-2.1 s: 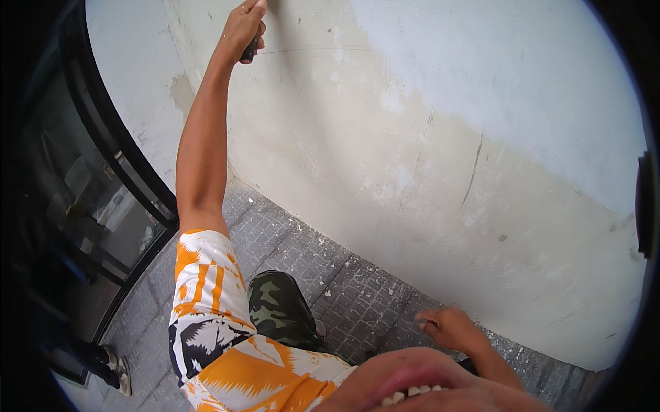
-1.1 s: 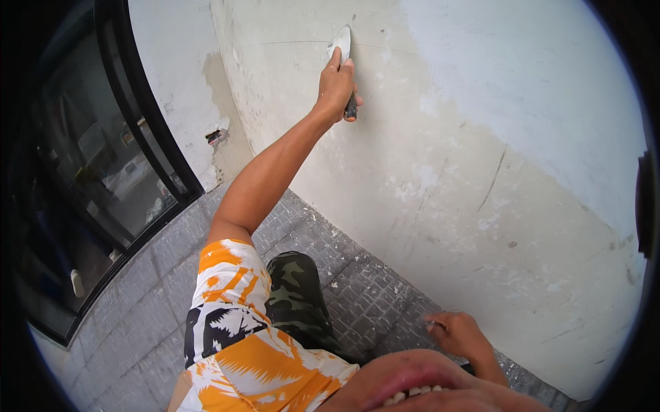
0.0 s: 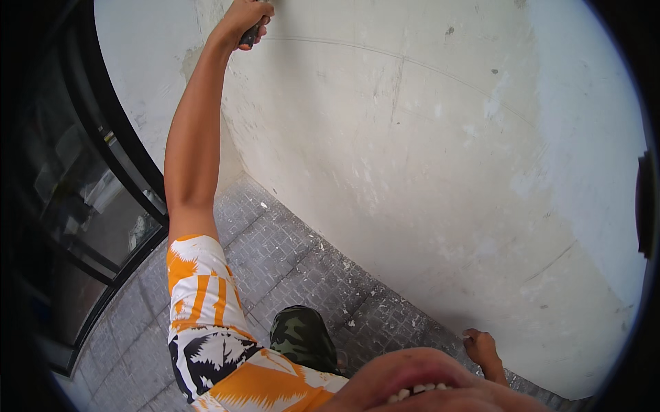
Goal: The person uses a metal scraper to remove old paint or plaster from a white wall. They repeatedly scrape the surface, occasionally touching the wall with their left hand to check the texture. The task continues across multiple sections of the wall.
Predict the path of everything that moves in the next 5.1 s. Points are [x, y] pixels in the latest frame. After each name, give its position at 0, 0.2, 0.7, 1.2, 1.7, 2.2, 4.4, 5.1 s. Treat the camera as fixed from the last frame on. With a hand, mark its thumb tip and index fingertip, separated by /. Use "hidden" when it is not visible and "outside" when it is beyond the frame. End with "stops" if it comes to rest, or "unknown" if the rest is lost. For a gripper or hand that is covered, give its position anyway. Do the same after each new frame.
metal scraper with dark handle: [253, 23] [258, 33] [507, 249] [555, 142] [554, 145] [579, 279] [528, 324] [432, 258]
left hand: [260, 11]/outside [268, 10]/outside [512, 290]/[509, 224] [500, 218]/[499, 179] [493, 217]/[489, 180] [444, 174]/[418, 135] [451, 200]/[439, 156] [338, 316]/[335, 305]
right hand: [467, 340]/[466, 336] [468, 344]/[467, 338] [494, 295]/[517, 254] [579, 163]/[575, 149] [582, 164]/[577, 152] [596, 294]/[598, 279] [531, 340]/[535, 330] [451, 292]/[458, 280]

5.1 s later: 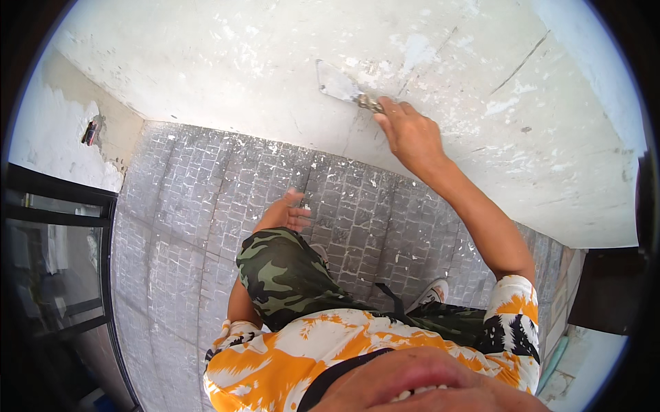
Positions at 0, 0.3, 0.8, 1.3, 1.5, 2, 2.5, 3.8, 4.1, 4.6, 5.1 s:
metal scraper with dark handle: [356, 95] [518, 154] [578, 179] [493, 224] [516, 176] [509, 185] [561, 158] [549, 198] [568, 217] [585, 226] [549, 217]
left hand: [285, 207]/[279, 196] [231, 169]/[225, 158] outside [474, 38]/outside [487, 72]/[513, 32] [478, 98]/[508, 71] [446, 62]/[461, 21] [532, 79]/[564, 60] [541, 90]/[571, 86] [596, 106]/[612, 96] [598, 104]/[610, 95]
right hand: [397, 127]/[400, 112] [539, 169]/[539, 158] [580, 187]/[582, 181] [483, 234]/[475, 234] [505, 193]/[502, 189] [508, 192]/[508, 188] [543, 177]/[537, 175] [558, 200]/[547, 196] [568, 213]/[559, 209] [580, 224]/[571, 219] [549, 219]/[539, 214]

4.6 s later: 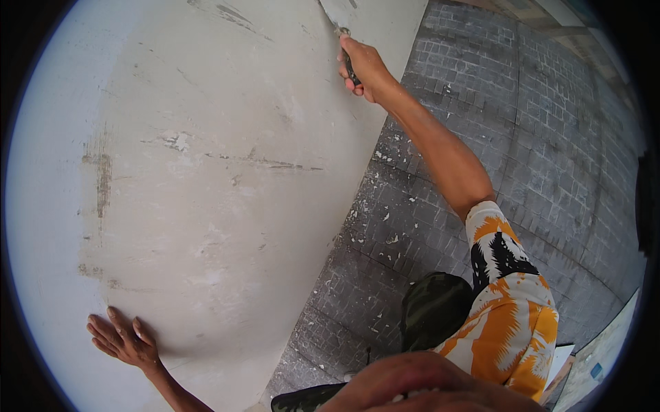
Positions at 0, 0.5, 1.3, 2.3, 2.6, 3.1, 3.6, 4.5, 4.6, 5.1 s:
metal scraper with dark handle: [342, 31] [341, 131] hidden [313, 136] [339, 152] [324, 179] [271, 244] [231, 345] [236, 340] [250, 343]
left hand: [130, 321]/[104, 306] [125, 315]/[106, 307] [204, 323]/[183, 317] [200, 306]/[171, 308] [193, 312]/[167, 324] [194, 324]/[169, 332] [231, 328]/[208, 332] [214, 364]/[200, 372] [205, 373]/[191, 384] [213, 366]/[199, 379]
right hand: [339, 52]/[337, 75] [340, 135]/[338, 150] [285, 138]/[286, 123] [332, 148]/[326, 142] [357, 138]/[347, 130] [340, 175]/[336, 165] [280, 229]/[282, 216] [226, 340]/[230, 331] [232, 335]/[235, 327] [249, 339]/[249, 331]

